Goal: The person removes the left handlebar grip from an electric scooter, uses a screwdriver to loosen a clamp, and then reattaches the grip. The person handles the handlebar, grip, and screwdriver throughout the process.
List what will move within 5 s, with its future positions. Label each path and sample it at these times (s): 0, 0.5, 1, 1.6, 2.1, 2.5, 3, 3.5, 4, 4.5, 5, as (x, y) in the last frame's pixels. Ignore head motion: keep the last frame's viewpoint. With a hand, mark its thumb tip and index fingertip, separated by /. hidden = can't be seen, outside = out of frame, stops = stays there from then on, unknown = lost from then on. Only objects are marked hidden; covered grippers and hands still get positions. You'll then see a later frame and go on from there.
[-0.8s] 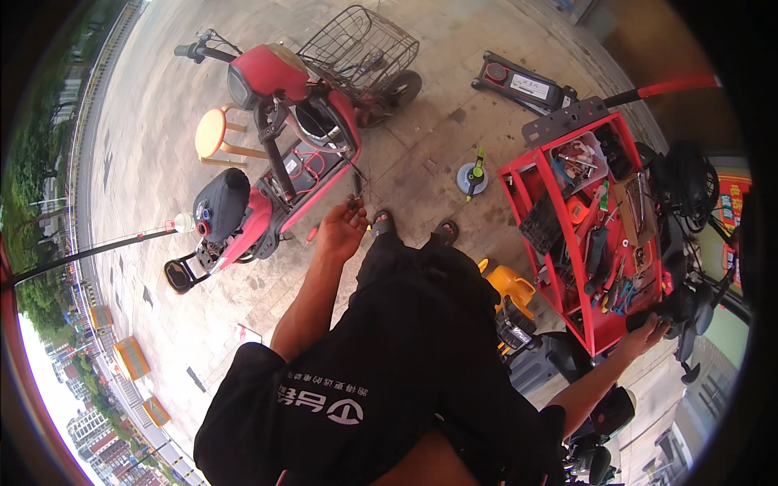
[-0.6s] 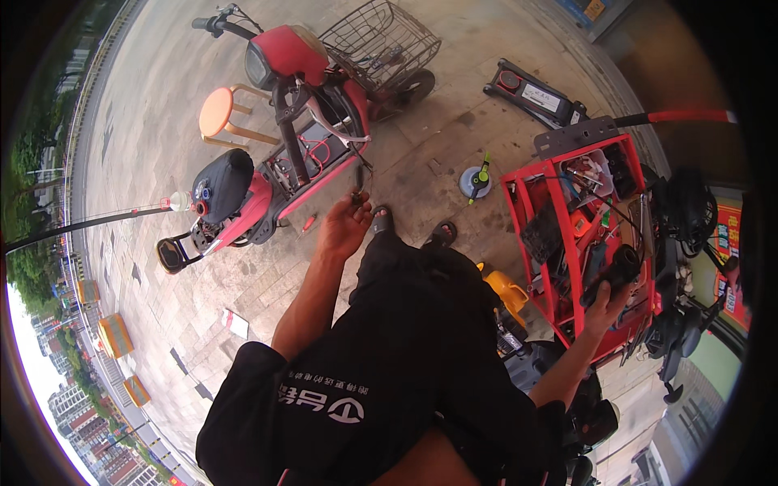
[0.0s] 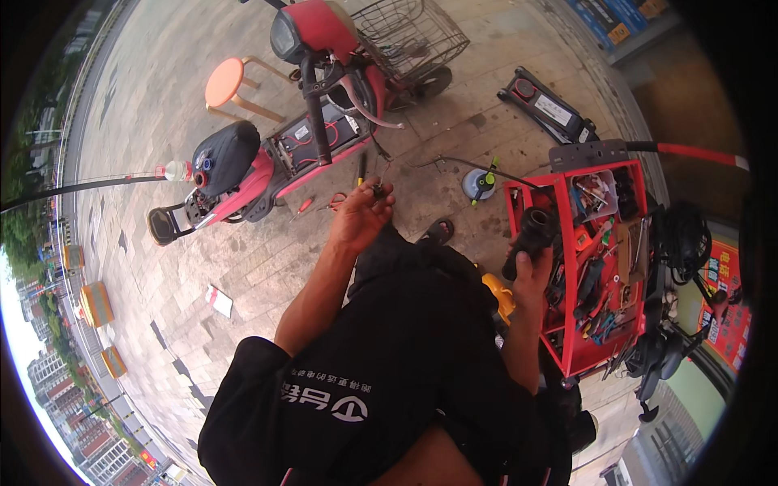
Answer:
black cordless impact wrench: (532, 236) (535, 243) (532, 240) (534, 233) (535, 222) (530, 216) (558, 239) (596, 247) (588, 250) (590, 261) hidden
small dark metal part: (378, 192) (384, 193) (383, 192) (374, 196) (379, 198) (373, 201) (365, 202) (386, 187) (398, 183) (397, 186) hidden
left hand: (368, 192)/(376, 180) (376, 197)/(381, 183) (377, 198)/(380, 181) (368, 183)/(379, 178) (371, 184)/(376, 187) (371, 188)/(378, 184) (362, 190)/(367, 185) (385, 172)/(390, 167) (392, 166)/(395, 163) (386, 157)/(396, 167) (384, 175)/(385, 176)
right hand: (521, 252)/(529, 232) (526, 258)/(533, 236) (523, 254)/(530, 233) (522, 241)/(531, 227) (521, 228)/(524, 215) (519, 221)/(522, 211) (555, 239)/(555, 236) (598, 246)/(596, 247) (585, 254)/(588, 260) (620, 263)/(625, 262) (566, 166)/(570, 156)

